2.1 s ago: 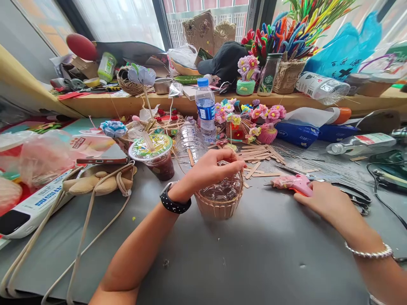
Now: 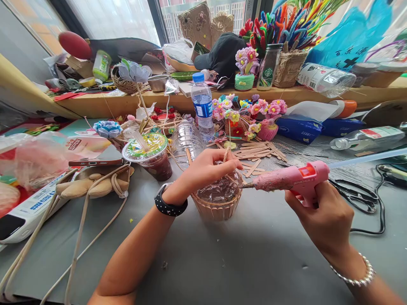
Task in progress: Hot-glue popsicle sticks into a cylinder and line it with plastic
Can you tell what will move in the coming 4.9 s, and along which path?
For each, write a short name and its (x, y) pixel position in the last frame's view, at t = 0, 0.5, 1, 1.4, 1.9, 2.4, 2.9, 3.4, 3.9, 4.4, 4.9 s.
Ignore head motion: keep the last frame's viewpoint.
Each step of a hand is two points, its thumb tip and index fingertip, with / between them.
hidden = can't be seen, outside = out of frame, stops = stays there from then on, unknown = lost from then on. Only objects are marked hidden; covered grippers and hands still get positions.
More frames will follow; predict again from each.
pink hot glue gun: (300, 180) (300, 177) (299, 176) (298, 175) (298, 174) (299, 175) (296, 175) (298, 175) (309, 169) (302, 173) (301, 183)
right hand: (292, 190)/(304, 200) (292, 188)/(301, 193) (289, 187)/(299, 191) (289, 186)/(298, 189) (290, 185)/(297, 187) (291, 185)/(298, 186) (287, 185)/(296, 188) (284, 184)/(295, 182) (288, 178)/(307, 187) (292, 182)/(308, 186) (295, 178)/(307, 178)

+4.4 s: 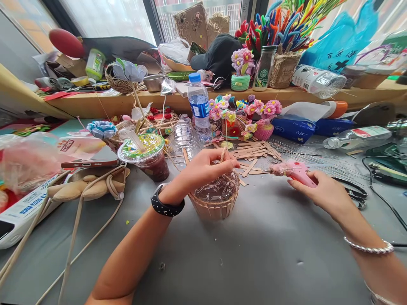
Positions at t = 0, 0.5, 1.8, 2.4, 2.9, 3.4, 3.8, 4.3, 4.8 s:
pink hot glue gun: (296, 172) (296, 181) (291, 173) stops
piece of jute twine: (223, 155) (224, 153) (245, 183) (238, 190) (236, 188) (235, 186) stops
left hand: (240, 163)/(232, 174) (242, 157)/(239, 169) (236, 207)/(229, 164) (222, 215)/(236, 169) (225, 212)/(236, 170) (224, 210)/(235, 170) stops
right hand: (288, 181)/(302, 184) (290, 176)/(302, 176) (249, 181)/(253, 183) (245, 189)/(249, 191) (241, 187)/(245, 189) (239, 186)/(244, 188) (239, 186)/(245, 187) (240, 184)/(244, 186) (239, 183)/(244, 184)

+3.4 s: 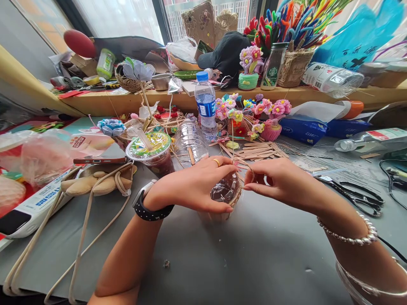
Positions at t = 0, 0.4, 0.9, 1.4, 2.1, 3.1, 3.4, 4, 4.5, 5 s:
left hand: (230, 212)/(243, 171) (231, 211)/(242, 171) (231, 210)/(242, 171) (230, 209)/(241, 172) (230, 211)/(241, 172) (209, 220)/(235, 168) (218, 228)/(238, 172) (229, 229)/(237, 183) (239, 220)/(235, 184) (235, 214)/(232, 185)
right hand: (247, 187)/(251, 189) (246, 187)/(252, 189) (247, 186)/(252, 188) (246, 184)/(251, 186) (243, 188)/(250, 187) (255, 184)/(256, 186) (254, 189)/(257, 191) (246, 192)/(249, 193) (243, 189)/(247, 190) (238, 186)/(242, 187)

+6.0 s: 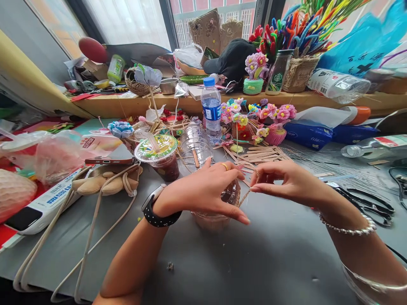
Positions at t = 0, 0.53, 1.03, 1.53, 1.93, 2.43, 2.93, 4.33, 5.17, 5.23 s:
pink hot glue gun: (311, 182) (311, 182) (309, 190) (314, 184) (310, 192) (301, 210) (298, 209) (303, 206) stops
plastic-lined popsicle stick basket: (216, 204) (215, 207) (209, 204) stops
piece of jute twine: (247, 193) (250, 174) (217, 183) (210, 183) stops
left hand: (251, 225)/(249, 183) (254, 197)/(251, 198) (224, 204)/(217, 205) (218, 209)/(210, 207) (214, 214)/(206, 209) (211, 212)/(203, 210) (209, 211)/(204, 210) (206, 207)/(205, 210) stops
right hand: (254, 192)/(254, 191) (274, 180)/(273, 183) (301, 196)/(313, 206) (307, 194)/(322, 194) (294, 204)/(315, 215) (286, 219)/(302, 233) (285, 220)/(298, 232) (291, 216)/(309, 233) (293, 214)/(309, 230) (293, 214)/(307, 228)

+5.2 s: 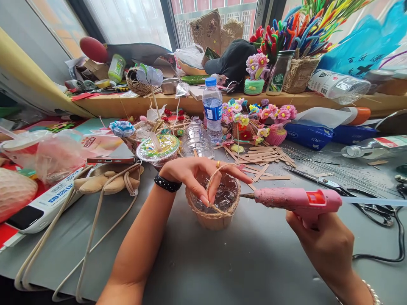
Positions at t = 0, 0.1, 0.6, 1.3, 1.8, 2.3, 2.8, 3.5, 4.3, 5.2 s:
pink hot glue gun: (304, 202) (304, 203) (304, 199) (302, 194) (299, 192) (296, 189) (301, 179) (309, 192) (312, 187) (312, 187)
piece of jute twine: (211, 184) (211, 184) (211, 184) (210, 182) (209, 183) (208, 182) (208, 182) (232, 167) (259, 194) (247, 203)
left hand: (210, 205)/(208, 208) (210, 204)/(207, 207) (210, 205)/(209, 206) (207, 206)/(208, 205) (206, 206)/(208, 206) (208, 207)/(205, 205) (209, 205)/(205, 205) (241, 188)/(240, 189) (253, 219)/(254, 180) (231, 226)/(236, 170)
right hand: (294, 213)/(310, 229) (295, 213)/(308, 227) (295, 210)/(303, 220) (293, 205)/(306, 220) (291, 203)/(301, 214) (289, 201)/(297, 209) (285, 190)/(301, 199) (303, 200)/(318, 200) (252, 216)/(256, 215) (252, 204)/(257, 204)

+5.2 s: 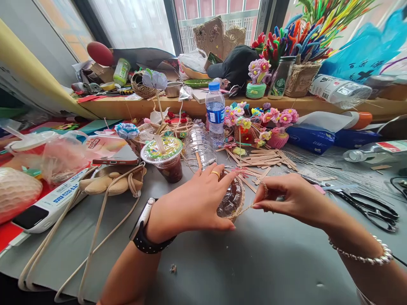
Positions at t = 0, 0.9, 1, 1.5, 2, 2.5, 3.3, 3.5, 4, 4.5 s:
piece of jute twine: (251, 206) (248, 201) (248, 201) (249, 197) (247, 195) (246, 193) (247, 188) stops
left hand: (234, 229)/(239, 173) (232, 227)/(239, 175) (232, 227)/(239, 174) (226, 223)/(240, 178) (222, 220)/(241, 181) (223, 219)/(241, 181) (223, 219)/(240, 181) (223, 220)/(240, 181) (250, 217)/(237, 183) (242, 208)/(236, 185)
right hand: (255, 207)/(260, 207) (249, 201)/(256, 202) (248, 201)/(255, 202) (252, 198)/(257, 198) (251, 195)/(256, 196) (249, 193)/(253, 196) (251, 188)/(253, 191) stops

